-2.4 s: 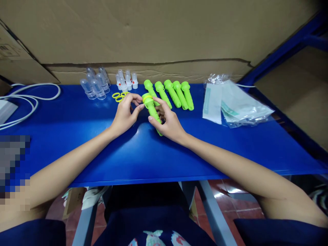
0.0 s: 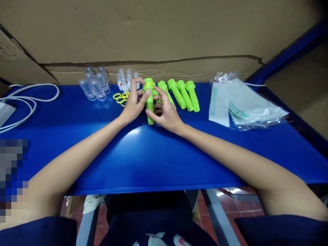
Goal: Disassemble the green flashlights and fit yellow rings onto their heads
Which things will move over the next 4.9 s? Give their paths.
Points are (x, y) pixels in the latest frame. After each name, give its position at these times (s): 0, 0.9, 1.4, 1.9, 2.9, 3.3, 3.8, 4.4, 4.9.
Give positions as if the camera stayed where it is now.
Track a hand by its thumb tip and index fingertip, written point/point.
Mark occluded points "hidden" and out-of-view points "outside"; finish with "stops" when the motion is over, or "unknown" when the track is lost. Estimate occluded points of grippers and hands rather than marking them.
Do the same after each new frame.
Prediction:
green flashlight body: (149, 101) (150, 106) (150, 102) (150, 101) (150, 101) (153, 100) (155, 102) (154, 104) (158, 106)
yellow ring: (148, 87) (149, 91) (150, 88) (150, 88) (150, 88) (152, 87) (153, 90) (154, 92) (155, 94)
left hand: (151, 93)/(146, 85) (153, 95)/(150, 88) (154, 95)/(147, 86) (153, 95)/(145, 88) (152, 94)/(145, 88) (157, 98)/(146, 90) (157, 100)/(148, 92) (160, 104)/(149, 94) (151, 92)/(147, 91)
right hand: (145, 111)/(151, 85) (143, 113)/(152, 88) (143, 112)/(153, 86) (143, 112)/(153, 85) (144, 112)/(154, 84) (143, 112)/(156, 87) (146, 111)/(156, 90) (144, 110)/(155, 93) (148, 109)/(157, 94)

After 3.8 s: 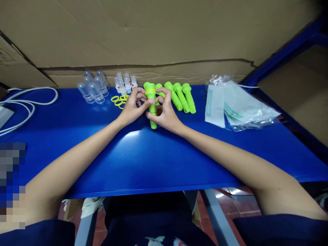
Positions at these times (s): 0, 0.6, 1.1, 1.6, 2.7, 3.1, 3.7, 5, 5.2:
left hand: (154, 102)/(145, 95) (158, 107)/(146, 97) (148, 95)/(145, 94) (148, 93)/(145, 98) (153, 97)/(150, 95) (152, 96)/(149, 95) (152, 98)/(152, 96) (152, 101)/(149, 86) (150, 100)/(148, 87)
right hand: (144, 113)/(154, 93) (142, 112)/(152, 96) (146, 111)/(155, 96) (143, 111)/(152, 96) (147, 103)/(149, 101) (148, 103)/(149, 100) (148, 103)/(152, 104) (156, 98)/(149, 105) (158, 96)/(147, 106)

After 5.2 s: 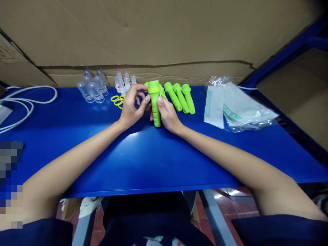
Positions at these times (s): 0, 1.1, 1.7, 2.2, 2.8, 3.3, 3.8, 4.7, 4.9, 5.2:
left hand: (149, 100)/(147, 87) (150, 99)/(150, 92) (149, 100)/(150, 89) (147, 101)/(152, 96) (149, 101)/(156, 94) (148, 102)/(152, 90) (149, 103)/(155, 92) (150, 106)/(152, 89) (150, 105)/(148, 84) (150, 104)/(149, 84)
right hand: (158, 96)/(146, 106) (151, 100)/(149, 107) (159, 94)/(149, 105) (162, 89)/(149, 102) (156, 93)/(154, 102) (155, 95)/(153, 101) (157, 92)/(147, 106) (154, 96)/(154, 105) stops

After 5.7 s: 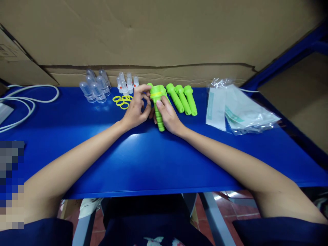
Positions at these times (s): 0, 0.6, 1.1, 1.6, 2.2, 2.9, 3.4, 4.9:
green flashlight body: (158, 107) (161, 115) (211, 77) (201, 98) (203, 101) (206, 102) stops
green flashlight body: (191, 100) (191, 100) (191, 100) (191, 100) (191, 100) (191, 100) (194, 93) (159, 114)
yellow ring: (156, 94) (161, 97) (208, 61) (198, 88) (199, 91) (202, 91) stops
left hand: (152, 105)/(150, 87) (153, 104)/(155, 86) (152, 103)/(155, 91) (151, 105)/(158, 94) (151, 105)/(158, 96) (144, 101)/(149, 95) (129, 99)/(130, 100) (146, 104)/(145, 98)
right hand: (155, 99)/(156, 107) (157, 100)/(157, 102) (199, 69)/(199, 72) (192, 88)/(196, 95) (198, 85)/(198, 87) (186, 96)/(190, 100) (190, 86)/(193, 92) (154, 111)/(158, 112)

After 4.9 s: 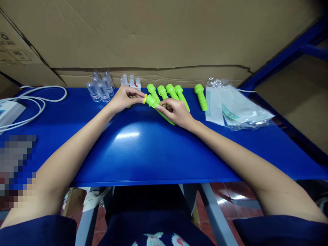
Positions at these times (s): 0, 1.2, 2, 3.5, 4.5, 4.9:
green flashlight body: (160, 109) (161, 110) (163, 109) (163, 123) (151, 127) (150, 117)
yellow ring: (145, 99) (149, 104) (152, 104) (150, 108) (156, 106) (161, 100)
left hand: (147, 102)/(146, 97) (153, 108)/(149, 104) (156, 107)/(153, 103) (154, 110)/(150, 109) (160, 106)/(156, 110) (162, 98)/(164, 102)
right hand: (155, 108)/(159, 110) (154, 113)/(154, 102) (156, 112)/(157, 103) (155, 112)/(153, 100) (154, 120)/(160, 109) (154, 112)/(162, 102)

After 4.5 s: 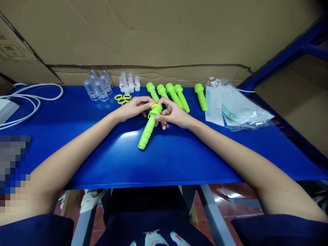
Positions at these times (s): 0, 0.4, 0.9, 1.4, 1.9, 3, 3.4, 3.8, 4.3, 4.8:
green flashlight body: (150, 127) (149, 116) (144, 112) (145, 112) (145, 112) (145, 114) (145, 114) (140, 115) (141, 116) (144, 115)
yellow ring: (155, 106) (161, 99) (159, 100) (160, 97) (159, 99) (161, 99) (162, 98) (158, 103) (158, 101) (158, 98)
left hand: (159, 106)/(155, 109) (161, 98)/(163, 101) (158, 100)/(159, 102) (159, 101)/(159, 96) (159, 99)/(155, 98) (161, 99)/(156, 98) (161, 98)/(155, 99) (159, 93)/(155, 100) (158, 88)/(155, 100) (152, 81)/(157, 96)
right hand: (153, 120)/(160, 108) (153, 111)/(162, 102) (156, 108)/(160, 103) (158, 106)/(163, 100) (157, 106)/(161, 100) (157, 105)/(164, 102) (155, 104)/(165, 102) (150, 111)/(160, 107) (150, 109)/(160, 106) (151, 108)/(160, 102)

